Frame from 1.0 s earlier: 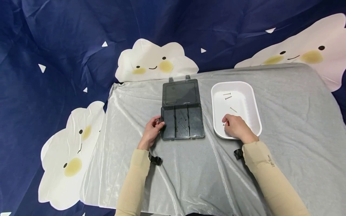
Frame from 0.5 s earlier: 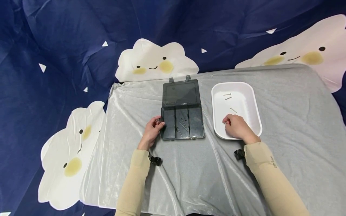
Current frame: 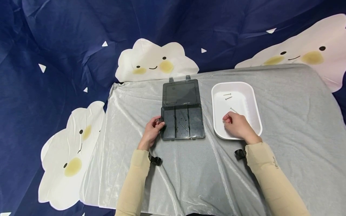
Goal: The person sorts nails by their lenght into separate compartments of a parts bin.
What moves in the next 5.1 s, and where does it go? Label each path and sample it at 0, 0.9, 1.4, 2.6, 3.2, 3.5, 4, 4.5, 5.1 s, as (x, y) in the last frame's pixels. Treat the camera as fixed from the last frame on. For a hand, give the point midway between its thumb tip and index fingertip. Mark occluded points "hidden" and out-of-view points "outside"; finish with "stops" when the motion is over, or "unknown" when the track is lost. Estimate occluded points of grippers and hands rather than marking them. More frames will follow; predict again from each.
long silver nail: hidden (225, 116) (224, 108) (208, 106) (200, 110) (197, 112) (196, 115) stops
right hand: (230, 122) (229, 116) (226, 109) (210, 106) (203, 110) (202, 111) (200, 109) (206, 106) (228, 110)

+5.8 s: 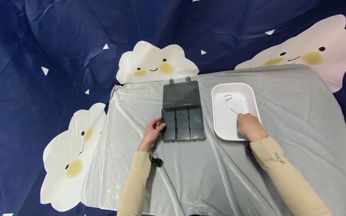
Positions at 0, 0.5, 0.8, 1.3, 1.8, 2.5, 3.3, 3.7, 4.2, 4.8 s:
long silver nail: hidden hidden hidden hidden hidden hidden (227, 116) (225, 113) (220, 111) (211, 113)
right hand: (246, 123) (246, 123) (244, 126) (244, 130) (242, 130) (236, 122) (230, 116) (227, 114) (221, 111) (213, 112)

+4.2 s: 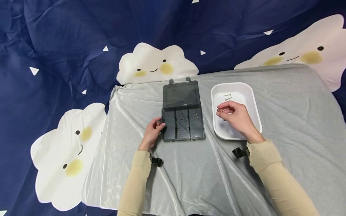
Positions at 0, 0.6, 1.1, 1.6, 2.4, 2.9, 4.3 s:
long silver nail: (219, 110) (210, 112) (199, 115) (196, 120) (194, 125) stops
right hand: (221, 111) (212, 112) (203, 115) (200, 118) (204, 113) (220, 107) (234, 113)

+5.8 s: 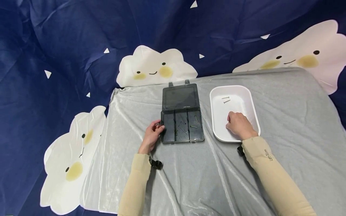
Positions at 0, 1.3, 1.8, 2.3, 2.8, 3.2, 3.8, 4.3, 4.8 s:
long silver nail: hidden hidden hidden hidden (229, 116) (229, 114) (227, 110) (221, 111) (213, 115)
right hand: (233, 123) (229, 124) (230, 122) (231, 120) (233, 116) (232, 114) (230, 111) (224, 111) (215, 115)

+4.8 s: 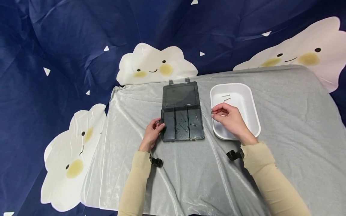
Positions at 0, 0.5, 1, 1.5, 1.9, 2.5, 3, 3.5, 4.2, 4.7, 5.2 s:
long silver nail: (213, 113) (203, 119) (197, 127) (196, 130) stops
right hand: (215, 113) (206, 120) (201, 126) (199, 127) (200, 125) (209, 112) (224, 90) (231, 90) (229, 100) (231, 103) (231, 109)

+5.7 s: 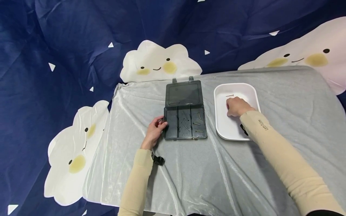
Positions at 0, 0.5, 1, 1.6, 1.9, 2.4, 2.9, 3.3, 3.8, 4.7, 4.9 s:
long silver nail: hidden hidden hidden hidden (229, 106) (227, 103) (224, 100) (220, 100) (213, 101) (199, 110) (198, 111)
right hand: (234, 111) (234, 112) (234, 111) (235, 108) (235, 105) (233, 103) (229, 102) (225, 101) (217, 101) (203, 109) (201, 110)

